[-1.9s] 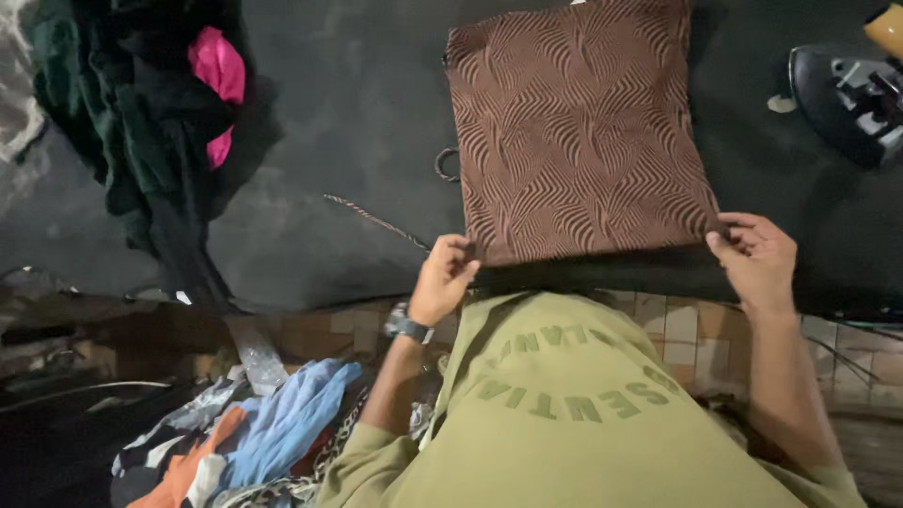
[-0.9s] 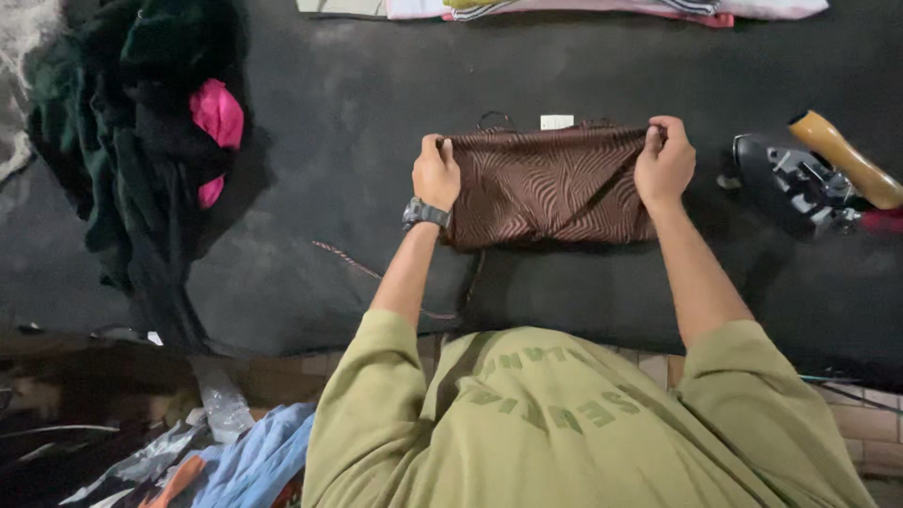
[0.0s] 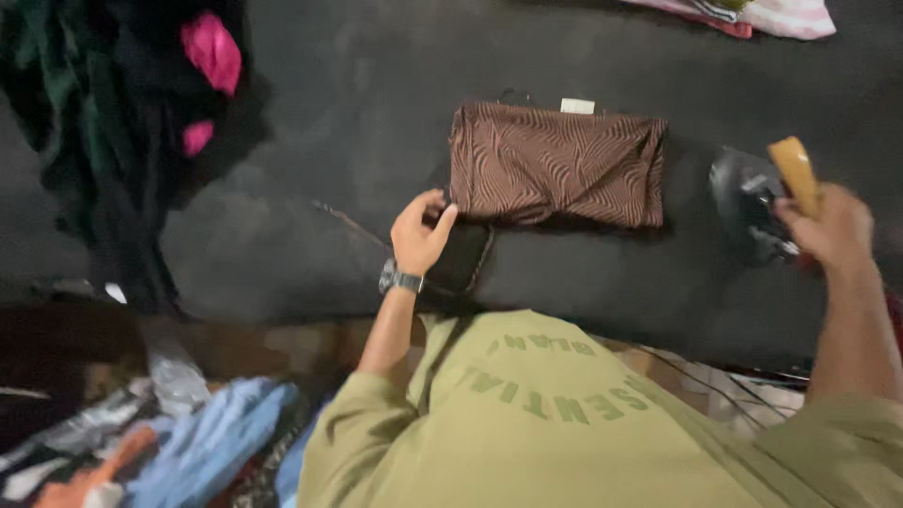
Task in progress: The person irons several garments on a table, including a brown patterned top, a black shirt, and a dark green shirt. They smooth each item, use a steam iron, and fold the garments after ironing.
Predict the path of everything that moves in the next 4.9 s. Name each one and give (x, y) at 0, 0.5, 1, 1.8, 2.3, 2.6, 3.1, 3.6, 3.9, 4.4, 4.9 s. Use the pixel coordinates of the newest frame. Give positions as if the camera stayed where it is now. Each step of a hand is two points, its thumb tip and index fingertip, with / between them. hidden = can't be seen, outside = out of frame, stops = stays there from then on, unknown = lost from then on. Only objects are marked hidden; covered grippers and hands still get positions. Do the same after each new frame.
brown patterned top: (557, 167) (537, 212) (521, 180) (521, 180) (591, 174) (608, 165) (558, 145) (546, 186) (552, 183) (552, 185) (531, 195)
steam iron with wooden handle: (765, 200) (506, 146) (496, 213) (742, 186) (776, 173) (776, 173) (776, 173) (776, 173) (758, 145) (698, 164) (586, 145)
left hand: (454, 211)/(442, 198) (465, 211)/(459, 197) (420, 176)/(416, 171) (470, 205)/(447, 185) (484, 193)/(464, 188) (547, 218)/(488, 192) (508, 198)/(531, 167) (494, 186)/(484, 156) (452, 200)/(443, 188) (465, 243)/(458, 237) (458, 254)/(447, 242)
right hand: (780, 202)/(810, 204) (538, 112)/(543, 87) (534, 201)/(520, 182) (762, 179)/(801, 155) (492, 231)/(506, 178) (527, 135)/(520, 127) (635, 164)/(646, 143) (582, 167)/(600, 149) (756, 140)/(811, 119) (705, 143)/(730, 116) (591, 137)/(612, 114)

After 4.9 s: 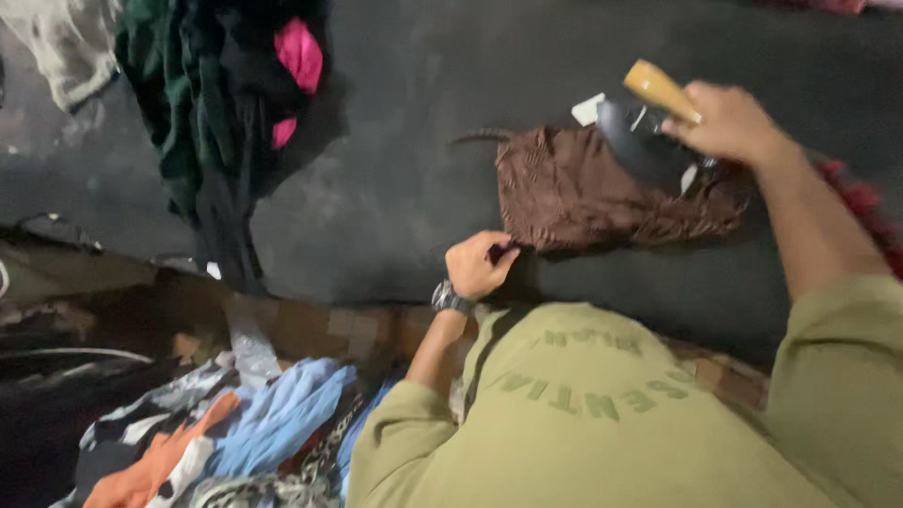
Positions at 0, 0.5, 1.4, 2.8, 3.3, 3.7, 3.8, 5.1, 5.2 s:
brown patterned top: (593, 190) (606, 200) (585, 186) (621, 155) (621, 163) (622, 162) (621, 161) (596, 196) (593, 195)
steam iron with wooden handle: (656, 138) (525, 188) (677, 184) hidden hidden hidden hidden outside outside
left hand: (514, 249)/(504, 238) (503, 247)/(496, 245) (503, 240)/(494, 239) (538, 201)/(500, 209) (537, 212)/(505, 227) (539, 213)/(538, 220) (542, 213)/(544, 220) (539, 218)/(537, 225) (535, 210)/(538, 212)
right hand: (662, 130)/(687, 105) (524, 177)/(522, 153) (699, 189)/(707, 164) (711, 167)/(745, 181) (716, 176)/(736, 175) (721, 183)/(738, 180) unknown

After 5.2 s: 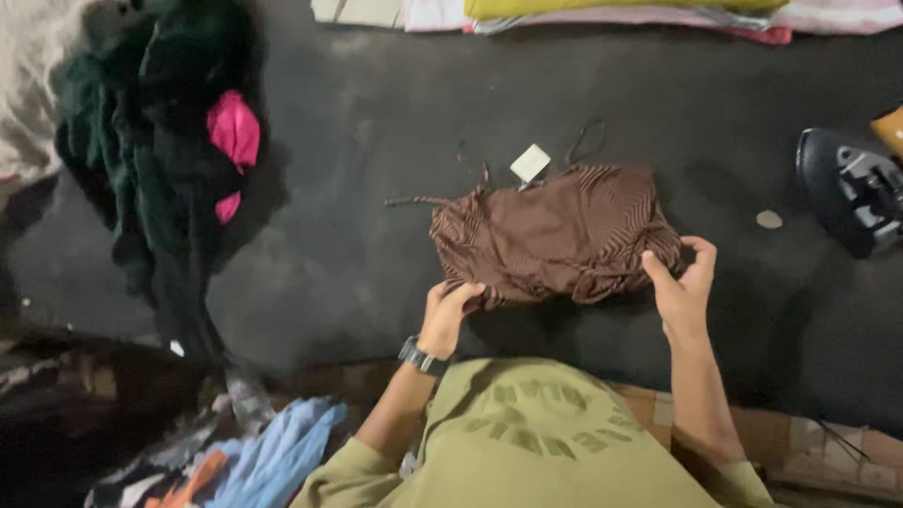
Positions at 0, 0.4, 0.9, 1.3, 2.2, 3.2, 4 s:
brown patterned top: (553, 237) (621, 148) outside outside outside outside hidden
black long-sleeved shirt: (183, 205) (183, 205) (183, 205) (183, 205) (183, 205) (356, 225) (491, 241)
left hand: (477, 285)/(479, 286) (508, 102)/(508, 98) outside outside outside (473, 271)/(476, 245) (399, 282)/(363, 272)
right hand: (649, 252)/(683, 240) (786, 98)/(847, 53) outside (691, 72)/(741, 40) (499, 304)/(503, 275) (533, 246)/(541, 225) (544, 222)/(554, 213)

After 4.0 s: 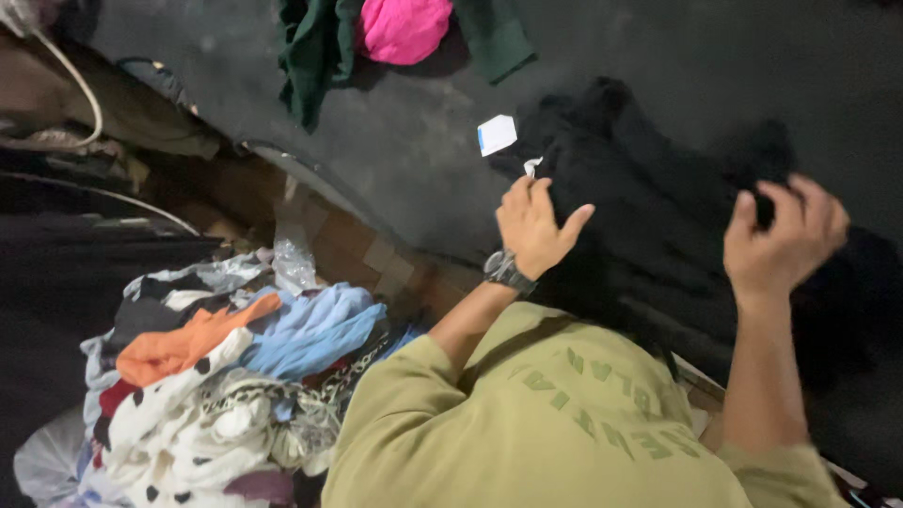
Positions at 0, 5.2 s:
black long-sleeved shirt: (670, 212) (736, 314)
left hand: (584, 210)/(548, 183) (634, 237)/(625, 206)

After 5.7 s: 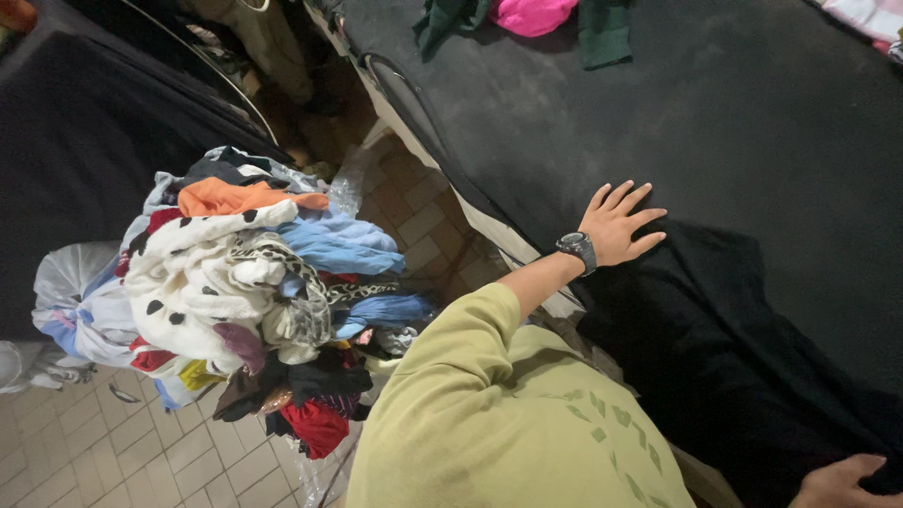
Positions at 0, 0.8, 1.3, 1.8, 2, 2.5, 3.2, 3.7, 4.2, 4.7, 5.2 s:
black long-sleeved shirt: (734, 360) (732, 367) (751, 348) (800, 280) (800, 291) (771, 316) (774, 308) (758, 308) (781, 314) (765, 328) (766, 303)
left hand: (661, 238)/(663, 211) (637, 245)/(636, 232) (619, 102)/(630, 90) (673, 145)/(666, 124) (635, 176)/(633, 164) (640, 248)/(624, 239) (677, 262)/(681, 251) (777, 209)/(782, 178) (789, 227)/(801, 189) (726, 270)/(732, 237) (728, 250)/(728, 232)

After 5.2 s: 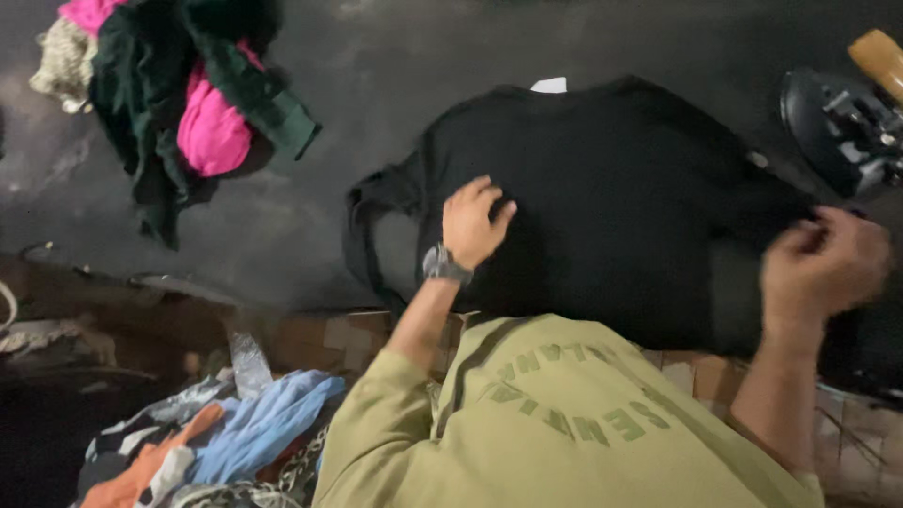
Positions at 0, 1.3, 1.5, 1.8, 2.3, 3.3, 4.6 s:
black long-sleeved shirt: (578, 205) (556, 154) (560, 161) (552, 165) (573, 178) (598, 173) (551, 204)
left hand: (508, 203)/(496, 190) (510, 68)/(496, 66) (511, 74)/(495, 75) (512, 75)/(495, 74) (633, 81)/(616, 73) (645, 62)/(622, 69) (549, 156)/(525, 121)
right hand: (816, 239)/(817, 232) (662, 64)/(674, 67) (661, 66)/(680, 72) (696, 104)/(713, 95) (710, 132)/(722, 134) (738, 128)/(741, 146) (609, 178)/(601, 185)

